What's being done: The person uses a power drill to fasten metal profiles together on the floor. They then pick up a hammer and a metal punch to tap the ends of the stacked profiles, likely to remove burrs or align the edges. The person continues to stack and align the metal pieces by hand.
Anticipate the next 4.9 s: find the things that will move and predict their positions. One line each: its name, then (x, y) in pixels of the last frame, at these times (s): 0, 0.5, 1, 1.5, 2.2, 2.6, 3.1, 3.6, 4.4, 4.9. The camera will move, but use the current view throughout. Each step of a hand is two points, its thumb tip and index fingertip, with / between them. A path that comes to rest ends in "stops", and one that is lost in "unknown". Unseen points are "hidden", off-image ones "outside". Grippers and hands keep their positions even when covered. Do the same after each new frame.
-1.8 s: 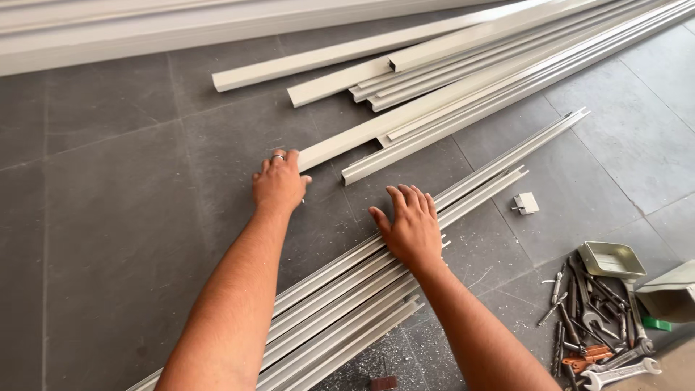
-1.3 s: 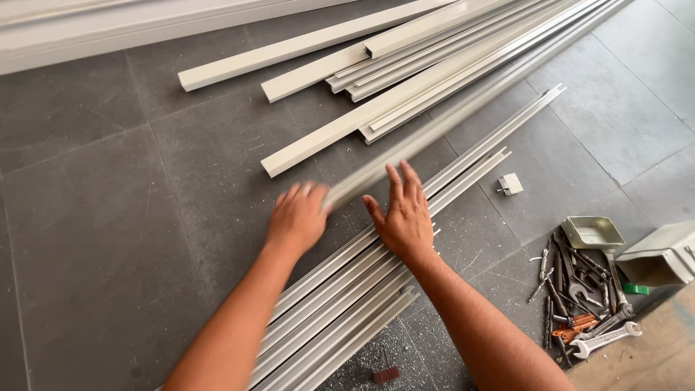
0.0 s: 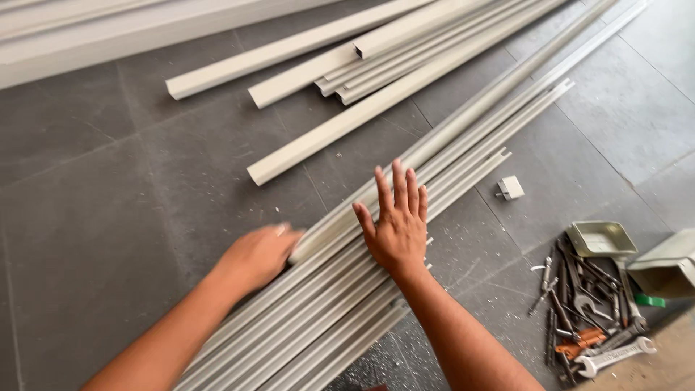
long white metal profile: (462, 119) (450, 134) (450, 134) (450, 134) (450, 134) hidden hidden hidden hidden hidden
long white metal profile: (418, 81) (440, 62) (442, 122) (436, 119) (438, 130) (438, 130) hidden hidden hidden hidden
long white metal profile: (456, 47) (456, 47) (456, 47) (456, 47) (456, 47) (486, 12) (466, 68) (444, 101) stops
long white metal profile: (451, 13) (451, 13) (451, 13) (451, 13) (451, 13) (451, 13) (451, 13) (451, 13) (449, 61) (447, 82)
long white metal profile: (434, 41) (434, 41) (434, 41) (434, 41) (434, 41) (434, 41) (434, 41) (434, 41) (434, 41) (434, 21)
left hand: (293, 240)/(303, 231) (285, 175)/(268, 151) (281, 225)/(274, 252) (315, 222)/(302, 216) (271, 242)/(277, 240) (354, 118)/(335, 88) (324, 176)/(325, 173) (325, 139)/(315, 125) (325, 181)/(322, 172) (336, 99)/(323, 73)
right hand: (356, 203)/(378, 167) (342, 221)/(357, 192) (342, 220)/(357, 182) (341, 221)/(359, 181) (340, 223)/(356, 187) (336, 220)/(357, 175) (335, 219)/(358, 173) (333, 224)/(355, 179) (336, 221)/(364, 175) (335, 220)/(363, 174)

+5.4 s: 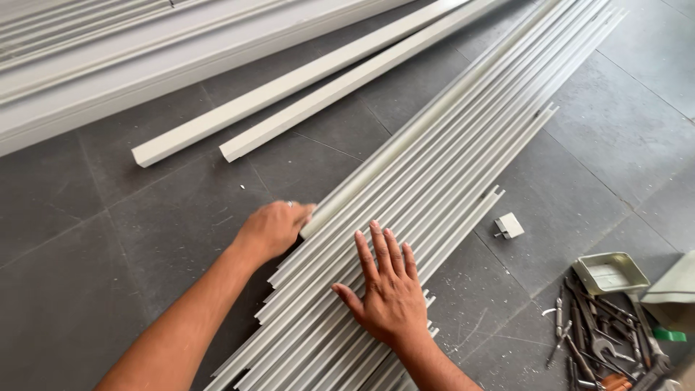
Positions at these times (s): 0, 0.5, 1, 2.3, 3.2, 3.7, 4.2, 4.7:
long white metal profile: (326, 63) (326, 63) (326, 63) (311, 64) (397, 108) (399, 120) (375, 148) (259, 254)
long white metal profile: (386, 59) (382, 59) (419, 88) (401, 99) (419, 105) (415, 118) (399, 140) (282, 269)
long white metal profile: (440, 109) (434, 113) (434, 113) (434, 113) (434, 113) (434, 113) (434, 113) (306, 270)
stack of white metal profiles: (358, 293) (358, 293) (358, 293) (358, 293) (358, 293) (358, 293) (358, 293) outside
left hand: (306, 213)/(309, 213) (250, 151)/(230, 124) (273, 176)/(269, 176) (235, 139)/(197, 103) (297, 226)/(277, 207) (328, 191)/(307, 173) (311, 211)/(298, 188) outside/(93, 380)
right hand: (335, 286)/(360, 232) (336, 290)/(360, 235) (336, 287)/(362, 233) (341, 284)/(366, 230) (339, 290)/(365, 236) (340, 286)/(363, 235) (345, 287)/(361, 242) (335, 298)/(348, 250)

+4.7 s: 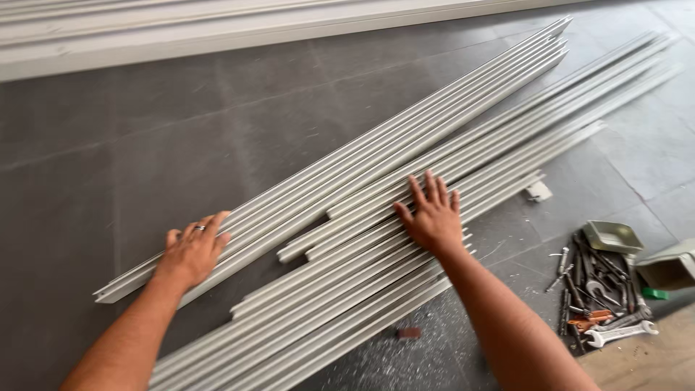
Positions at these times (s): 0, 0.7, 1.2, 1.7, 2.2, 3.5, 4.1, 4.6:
long white metal profile: (358, 147) (317, 171) (318, 173) (317, 170) (325, 164) (312, 149) stops
long white metal profile: (380, 147) (332, 184) (335, 187) (332, 187) (334, 181) (326, 157) (328, 174) (348, 182)
long white metal profile: (386, 168) (337, 208) (331, 215) (331, 215) (345, 212) (346, 192) stops
stack of white metal profiles: (347, 282) (340, 309) (349, 305) (332, 334) (343, 342) stops
left hand: (225, 237)/(222, 214) (275, 235)/(240, 215) (282, 240)/(272, 228) (282, 239)/(283, 236) (269, 236)/(261, 227) (253, 212)/(245, 202) (255, 227)/(253, 217) (235, 206)/(222, 184)
right hand: (397, 203)/(412, 176) (397, 213)/(405, 178) (370, 232)/(382, 199) (244, 323)/(262, 273) (330, 232)/(338, 208) (307, 225)/(321, 199) (305, 226)/(321, 188) (304, 229)/(319, 195)

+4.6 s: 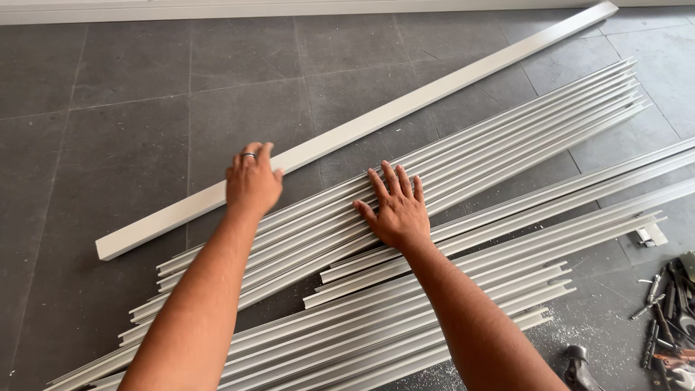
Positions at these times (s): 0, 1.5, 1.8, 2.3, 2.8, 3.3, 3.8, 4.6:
long white metal profile: (375, 119) (387, 166) (370, 174) (386, 171) (347, 193) (315, 203) (322, 204) (196, 220)
long white metal profile: (407, 160) (404, 175) (393, 181) (402, 180) (360, 205) (329, 217) (337, 217) hidden
long white metal profile: (413, 171) (411, 189) (403, 196) (411, 193) (371, 222) (343, 238) (353, 234) hidden
stack of white metal profiles: (391, 315) (391, 315) (391, 315) (414, 326) (369, 301) (357, 304) (356, 301) (264, 332)
left hand: (281, 172)/(269, 147) (344, 190)/(323, 180) (358, 186)/(336, 173) (416, 186)/(380, 162) (353, 223)/(324, 190) (312, 233)/(286, 206) (355, 227)/(329, 200) (298, 247)/(274, 221)
right hand: (355, 204)/(371, 170) (430, 271)/(420, 245) (414, 298)/(414, 262) (461, 257)/(475, 222) (359, 313)/(384, 269) (533, 269)/(555, 237) (500, 278)/(529, 246) (451, 295)/(484, 262)

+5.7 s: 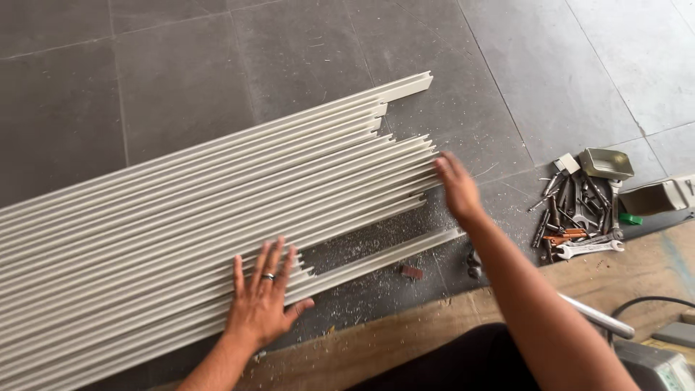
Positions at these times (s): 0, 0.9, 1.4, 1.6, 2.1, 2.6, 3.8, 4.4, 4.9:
long white metal profile: (141, 168) (141, 168) (141, 168) (141, 168) (141, 168) (159, 127) (116, 171) (94, 186) (94, 186)
long white metal profile: (152, 179) (152, 179) (152, 179) (152, 179) (152, 179) (152, 179) (137, 183) (113, 196) (113, 196)
stack of white metal profiles: (179, 250) (154, 265) (162, 259) (169, 258) (188, 241) (199, 233) (188, 249) (168, 275) (159, 263)
left hand: (307, 298)/(286, 246) (302, 272)/(294, 261) (341, 263)/(337, 249) (344, 271)/(339, 249) (295, 183)/(267, 152) (288, 156)/(261, 128) (211, 154)/(201, 149) (258, 204)/(231, 177) (334, 242)/(310, 206)
right hand: (441, 161)/(445, 154) (415, 218)/(435, 220) (364, 245)/(379, 235) (400, 210)/(413, 214) (379, 141)/(385, 127) (437, 73)/(430, 68) (334, 113)/(340, 104) (366, 164)/(363, 147) (389, 204)/(391, 186)

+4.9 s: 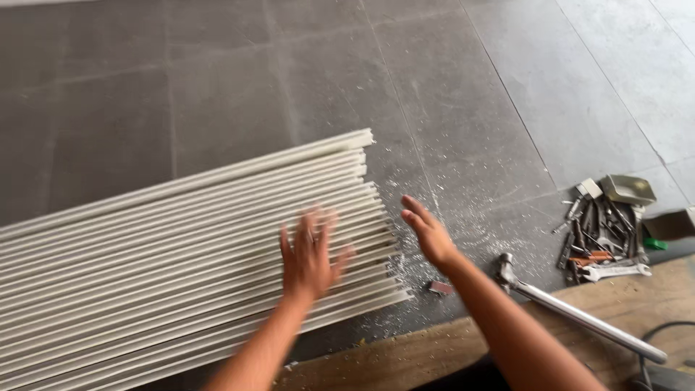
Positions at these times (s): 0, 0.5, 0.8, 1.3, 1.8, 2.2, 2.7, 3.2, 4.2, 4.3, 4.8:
small brown metal punch block: (439, 288) (428, 265) (408, 276) (369, 299) (369, 294) (373, 292) stops
ball-peen hammer with steel handle: (573, 314) (573, 314) (573, 314) (573, 314) (573, 314) (573, 314) (573, 314) (554, 304) (469, 307) (468, 307) (474, 314)
left hand: (349, 248)/(328, 212) (288, 154)/(264, 138) (378, 285)/(367, 257) (372, 307)/(366, 287) (384, 298)/(377, 263) (384, 300)/(379, 282) (383, 303)/(371, 285) (389, 301)/(377, 286) stops
right hand: (403, 213)/(404, 196) (420, 277)/(423, 263) (405, 289)/(409, 266) (395, 300)/(395, 274) (390, 298)/(381, 286) (400, 285)/(394, 268) (498, 253)/(499, 236) (501, 296)/(499, 267) (433, 306)/(430, 269) (426, 302)/(425, 269) (417, 294)/(420, 277)

